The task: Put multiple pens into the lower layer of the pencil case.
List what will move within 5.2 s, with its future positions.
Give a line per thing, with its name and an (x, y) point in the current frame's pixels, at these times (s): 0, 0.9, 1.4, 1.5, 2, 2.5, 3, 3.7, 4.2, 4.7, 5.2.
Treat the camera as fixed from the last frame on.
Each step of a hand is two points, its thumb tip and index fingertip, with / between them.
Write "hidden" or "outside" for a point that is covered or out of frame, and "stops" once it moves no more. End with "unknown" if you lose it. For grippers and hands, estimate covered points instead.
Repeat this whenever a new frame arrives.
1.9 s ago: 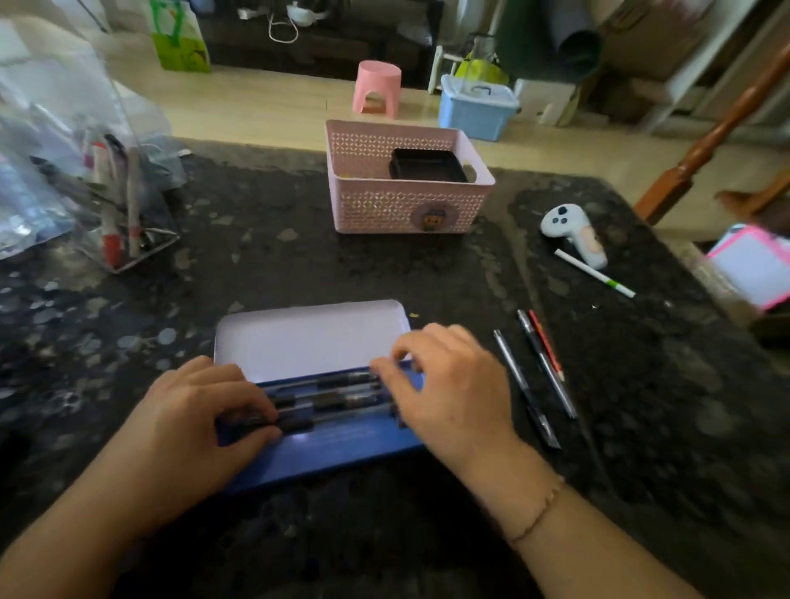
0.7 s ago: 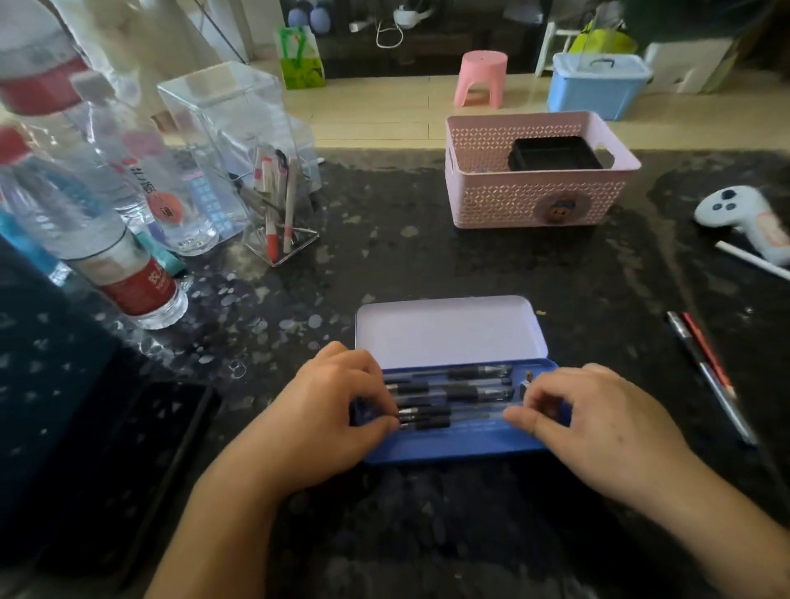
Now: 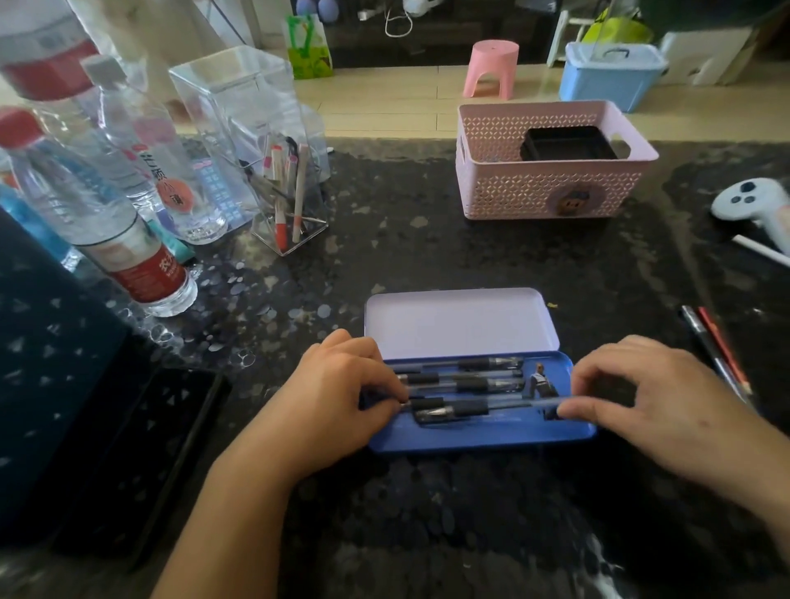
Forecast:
black gel pen: (489, 406) (561, 369) (535, 339) (548, 319) (435, 385) (454, 408) stops
black gel pen: (717, 357) (717, 357) (717, 357) (717, 357) (717, 357) (717, 357) (711, 328) (608, 333) (428, 423) (433, 416) (456, 424)
white pen with green band: (764, 251) (764, 251) (764, 251) (764, 251) (764, 251) (764, 251) (764, 251) (764, 251) (764, 251) (764, 251) outside
left hand: (407, 406)/(415, 398) (419, 416)/(409, 395) (490, 381)/(484, 362) (495, 382)/(493, 367) (400, 398)/(427, 384) (422, 424)/(418, 419) (430, 431)/(423, 404) (392, 365)/(396, 362) (406, 418)/(412, 408) (439, 436)/(425, 417) (451, 410)/(445, 390)
right hand: (559, 414)/(574, 399) (610, 334)/(597, 324) (584, 323)/(584, 309) (514, 359)/(517, 327) (494, 398)/(467, 370) (505, 428)/(509, 415) (687, 341)/(706, 339) (597, 328)/(606, 330) (436, 430)/(445, 423) (453, 422)/(455, 416) outside

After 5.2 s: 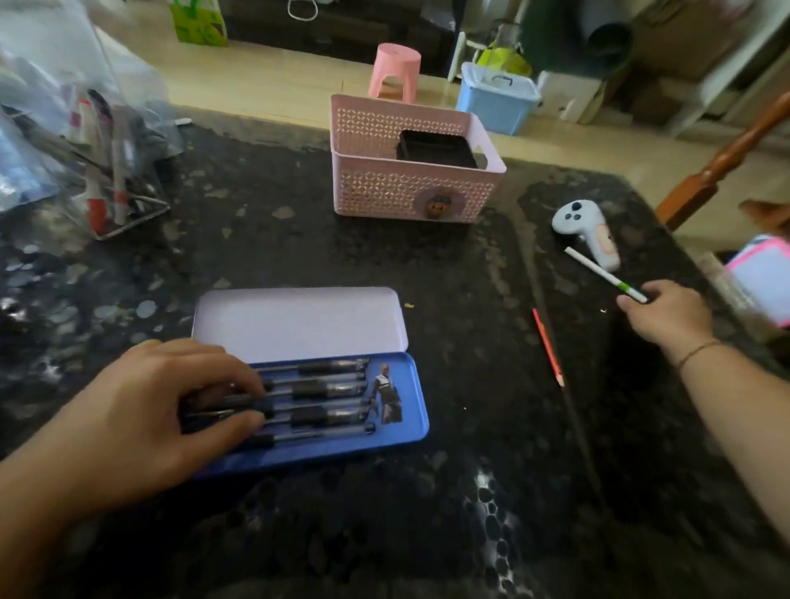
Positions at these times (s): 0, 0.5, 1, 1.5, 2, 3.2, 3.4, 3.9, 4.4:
blue tin pencil case: (309, 393) (309, 393) (309, 393) (309, 393) (309, 393) (309, 393) (309, 393) (308, 382) (295, 419)
white pen with green band: (606, 275) (569, 257) (235, 372) (240, 474) (190, 483) (190, 483) (190, 483) (190, 483) hidden
red pencil: (548, 347) (548, 347) (548, 347) (548, 347) (545, 330) (256, 445) (247, 450) (275, 444) hidden
left hand: (263, 423)/(264, 400) (276, 376)/(284, 344) (235, 391)/(235, 381) (250, 466)/(236, 453) (259, 448)/(249, 428) (210, 386)/(207, 392) (200, 371)/(198, 363) (157, 312)/(186, 309) (136, 426)/(166, 424)
right hand: (615, 299)/(641, 294) (610, 265)/(612, 259) (333, 343)/(341, 337) (351, 448)/(346, 446) (542, 346)/(565, 351) (289, 432)/(309, 430) (272, 442)/(293, 436) (406, 291)/(393, 288) (428, 413)/(417, 381)

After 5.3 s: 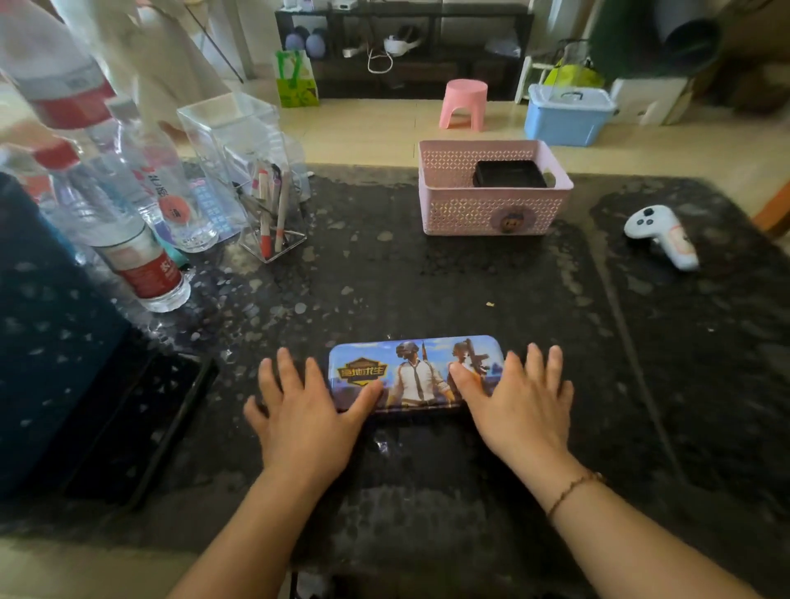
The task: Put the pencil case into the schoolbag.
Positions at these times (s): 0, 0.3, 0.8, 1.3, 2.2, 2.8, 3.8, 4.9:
blue tin pencil case: (417, 374) (427, 346) outside hidden hidden hidden hidden hidden
left hand: (376, 378)/(311, 351) (375, 367)/(352, 350) outside unknown
right hand: (459, 360)/(514, 343) (471, 335)/(498, 332) outside unknown

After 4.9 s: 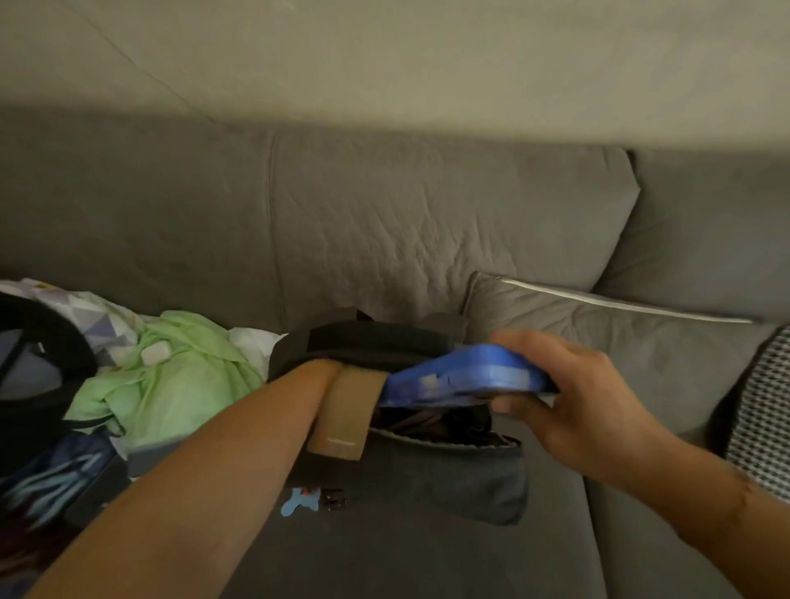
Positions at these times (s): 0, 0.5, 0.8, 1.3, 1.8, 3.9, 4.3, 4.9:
blue tin pencil case: (463, 378) (374, 342) (371, 403) (394, 382) hidden hidden hidden hidden
dark gray schoolbag: hidden hidden hidden (421, 436) (399, 424) (400, 414) (395, 399) (382, 400)
right hand: (492, 399)/(482, 338) (393, 365)/(365, 315) (395, 396)/(382, 380) (397, 380)/(399, 377) (391, 348)/(399, 349) (578, 523)/(563, 514) (510, 414)/(502, 429) (377, 334)/(376, 340)

